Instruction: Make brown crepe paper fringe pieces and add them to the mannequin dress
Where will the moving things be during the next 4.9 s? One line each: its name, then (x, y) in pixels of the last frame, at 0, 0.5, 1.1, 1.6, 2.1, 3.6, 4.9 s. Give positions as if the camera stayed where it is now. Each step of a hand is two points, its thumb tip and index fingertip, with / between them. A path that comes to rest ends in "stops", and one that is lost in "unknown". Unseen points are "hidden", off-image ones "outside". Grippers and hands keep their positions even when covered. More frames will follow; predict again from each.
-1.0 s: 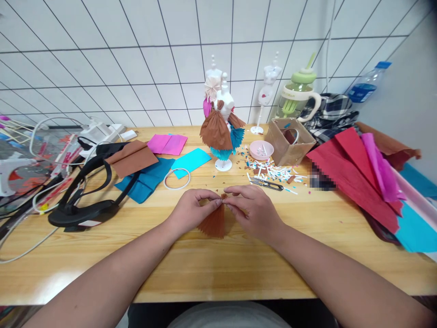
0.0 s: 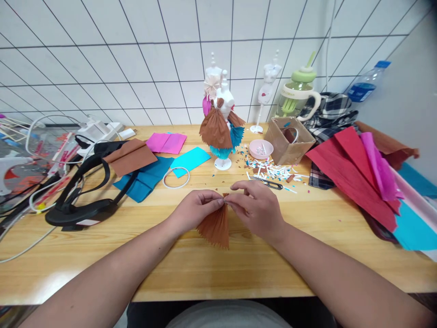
pleated brown crepe paper fringe piece: (215, 225) (213, 222) (213, 214) (220, 214) (220, 210) (232, 212) (245, 138)
left hand: (227, 202)/(226, 206) (225, 201)/(225, 205) (220, 197)/(226, 202) (224, 198)/(222, 203) (225, 197)/(221, 202) (227, 210)/(227, 195) unknown
right hand: (232, 201)/(226, 200) (240, 196)/(231, 185) (231, 198)/(231, 202) (231, 196)/(231, 197) (231, 196)/(230, 196) (231, 197)/(228, 201) (253, 115)/(250, 120)

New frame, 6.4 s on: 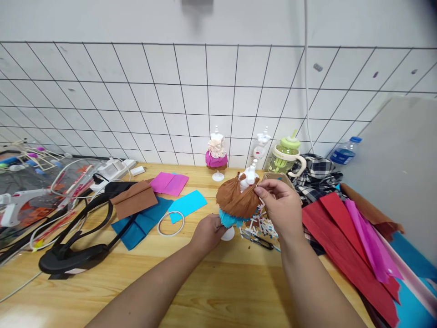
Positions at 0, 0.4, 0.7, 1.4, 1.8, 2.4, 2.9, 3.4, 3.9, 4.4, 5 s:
pleated brown crepe paper fringe piece: (243, 203) (245, 204) (246, 201) (246, 206) (248, 211) (248, 214) (224, 190) (215, 195) (216, 198) (208, 195) hidden
small white mannequin with brown and blue paper dress: (238, 198) (241, 199) (242, 197) (242, 201) (244, 203) (244, 206) (224, 190) (221, 190) (224, 193) (218, 191) (222, 178)
left hand: (228, 226)/(230, 226) (230, 227)/(231, 228) (230, 227)/(230, 229) (229, 228)/(231, 227) (228, 230)/(232, 228) (226, 229)/(229, 229) (227, 222)/(227, 225) (228, 223)/(229, 223) (226, 224)/(230, 225) (216, 213)/(219, 210) (221, 201)/(223, 196)
right hand: (255, 188)/(257, 186) (255, 192)/(257, 192) (257, 187)/(259, 187) (256, 192)/(264, 167) (258, 194)/(262, 171) (256, 199)/(258, 172) (252, 194)/(259, 167) (234, 201)/(237, 196) (237, 202)/(237, 195) (254, 228)/(249, 228) (271, 233)/(270, 236)

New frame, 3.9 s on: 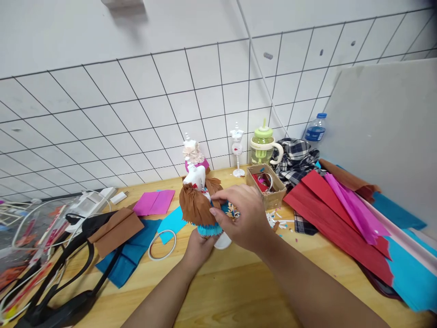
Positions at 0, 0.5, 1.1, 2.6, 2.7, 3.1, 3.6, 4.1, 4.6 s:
small white mannequin with brown and blue paper dress: (201, 202) (200, 200) (203, 186) (200, 198) stops
small black thread snips: (251, 239) (251, 239) (251, 239) (255, 229) (257, 224) (204, 275) (231, 264) (232, 266) (239, 277)
folded brown crepe paper sheet: (116, 231) (116, 231) (116, 231) (133, 239) (127, 276) (197, 283) (215, 282) (207, 310) (204, 282)
left hand: (218, 231)/(222, 230) (208, 222)/(211, 218) (211, 207)/(213, 202) (107, 248)/(114, 247) (103, 267)/(112, 267) (202, 317)/(199, 321) (202, 276)/(211, 250) (193, 283)/(210, 257) (199, 271)/(208, 252)
right hand: (214, 210)/(213, 203) (241, 229)/(237, 231) (264, 227)/(265, 231) (265, 225)/(260, 219) (266, 224)/(261, 221) (203, 279)/(202, 268) (220, 266)/(217, 255) (218, 270)/(214, 259) (236, 270)/(246, 281)

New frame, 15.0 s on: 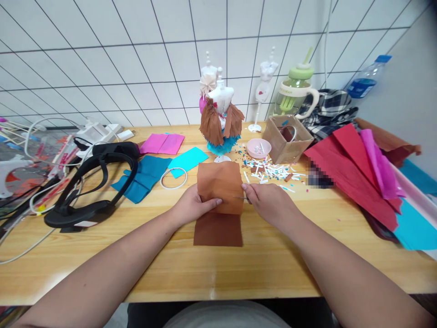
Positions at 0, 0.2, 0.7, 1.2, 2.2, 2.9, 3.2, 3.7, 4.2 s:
small black thread snips: (242, 198) (242, 199) (242, 200) (240, 200) (239, 198) (238, 197) (237, 195) stops
left hand: (224, 202)/(222, 188) (224, 203)/(223, 189) (225, 202)/(224, 188) (225, 203)/(224, 188) (227, 204)/(226, 190) (230, 204)/(229, 194) (220, 187)/(224, 187) (218, 186)/(222, 184) (225, 197)/(227, 186)
right hand: (244, 186)/(249, 199) (243, 187)/(249, 200) (242, 188)/(249, 200) (242, 188)/(248, 188) (241, 187)/(248, 190) (239, 189)/(247, 190) (240, 188)/(245, 189) (239, 192)/(244, 197) (240, 190)/(248, 194)

